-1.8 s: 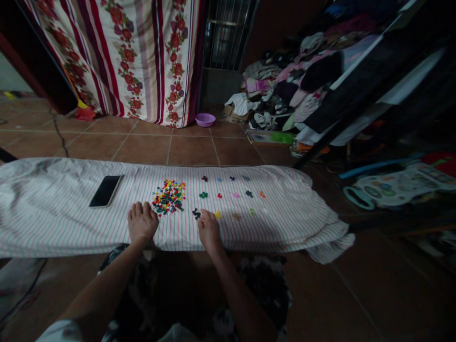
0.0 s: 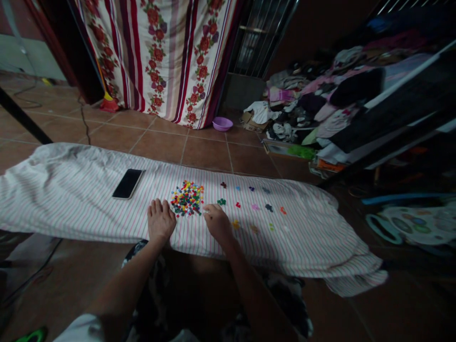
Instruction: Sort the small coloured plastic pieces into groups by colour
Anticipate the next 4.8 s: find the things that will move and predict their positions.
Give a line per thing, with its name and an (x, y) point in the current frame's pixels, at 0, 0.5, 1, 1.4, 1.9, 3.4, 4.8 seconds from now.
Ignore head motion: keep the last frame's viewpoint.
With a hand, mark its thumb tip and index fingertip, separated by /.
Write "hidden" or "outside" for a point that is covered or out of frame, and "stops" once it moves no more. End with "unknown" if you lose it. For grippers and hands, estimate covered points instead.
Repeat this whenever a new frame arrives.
dark brown plastic piece: hidden hidden hidden hidden (192, 205) (225, 184) hidden
right hand: (207, 213)/(202, 209) (194, 212)/(192, 206) (192, 209)/(189, 207) (192, 206)/(190, 206) (194, 207)/(191, 204) (228, 185)/(223, 183) (192, 216)/(187, 214)

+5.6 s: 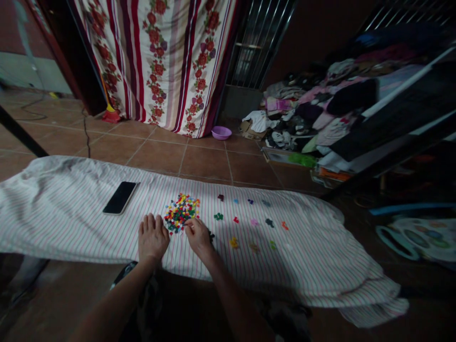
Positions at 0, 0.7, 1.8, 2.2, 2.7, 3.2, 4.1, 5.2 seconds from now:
dark brown plastic piece: (186, 224) (221, 198) (224, 198) (224, 198) (223, 198) hidden hidden hidden
dark brown plastic piece: hidden hidden hidden hidden hidden hidden (186, 216) (224, 200)
right hand: (189, 227)/(185, 226) (222, 203)/(220, 199) (228, 203)/(223, 195) (227, 202)/(223, 196) (225, 201)/(221, 193) (200, 213)/(195, 209) (188, 221)/(184, 221) (226, 204)/(223, 201)

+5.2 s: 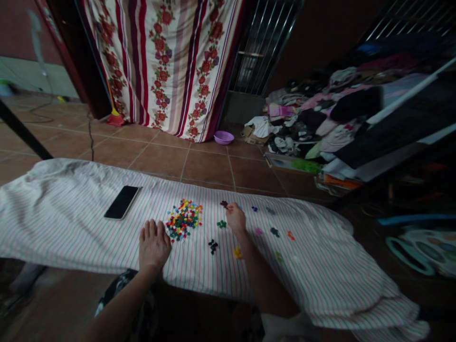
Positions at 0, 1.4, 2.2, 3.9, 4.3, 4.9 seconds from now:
dark brown plastic piece: hidden hidden hidden (189, 220) (201, 218) (222, 213)
right hand: (229, 212)/(226, 208) (224, 209)/(225, 203) (227, 207)/(225, 201) (193, 224)/(189, 221) unknown

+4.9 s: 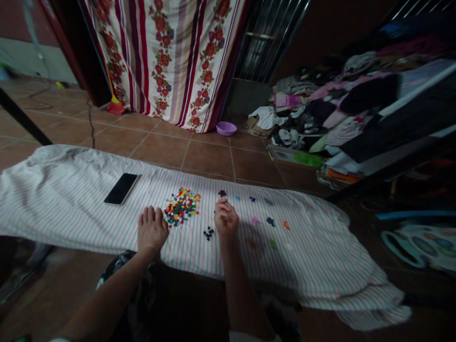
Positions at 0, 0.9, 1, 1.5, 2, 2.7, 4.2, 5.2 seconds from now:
dark brown plastic piece: (219, 201) (242, 199) (239, 197) (228, 196) (230, 193) (225, 193) hidden hidden
right hand: (226, 204)/(229, 201) (243, 200)/(247, 198) (239, 197)/(244, 197) (229, 199)/(232, 197) (228, 195)/(227, 191) (225, 197)/(221, 188) (203, 216)/(193, 213) (197, 213)/(193, 213)

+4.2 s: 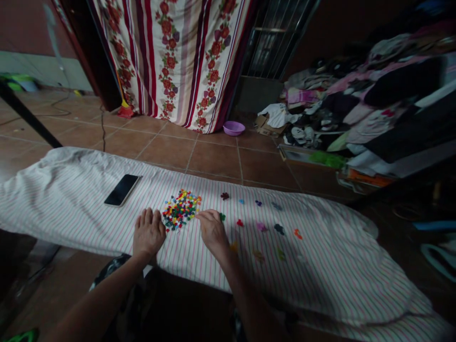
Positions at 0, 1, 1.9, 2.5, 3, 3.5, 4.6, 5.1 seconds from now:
red plastic piece: hidden (196, 214) (203, 208) (242, 215) (241, 220) stops
right hand: (202, 220)/(192, 217) (197, 216)/(193, 216) (206, 211)/(201, 208) (245, 217)/(238, 214) (247, 225)/(239, 221) (247, 224)/(238, 217) (218, 214)/(211, 210) (192, 216)/(183, 211)

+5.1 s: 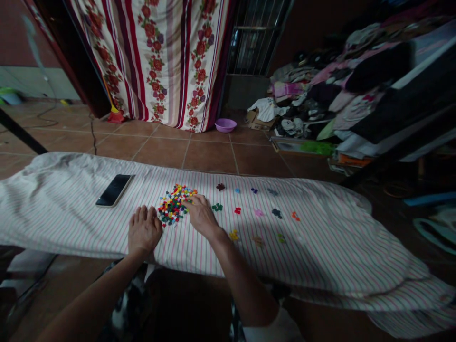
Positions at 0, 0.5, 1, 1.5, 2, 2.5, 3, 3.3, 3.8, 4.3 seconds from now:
dark brown plastic piece: hidden hidden hidden hidden hidden (180, 206) (184, 202) (187, 197) (215, 187) (227, 188)
right hand: (189, 209)/(180, 205) (183, 208)/(179, 205) (180, 208)/(178, 207) (178, 209)/(178, 205) (178, 209)/(177, 208) (182, 208)/(180, 207) (186, 205)/(183, 203) (190, 201)/(186, 199) (216, 189)/(214, 187) (228, 191)/(228, 189)

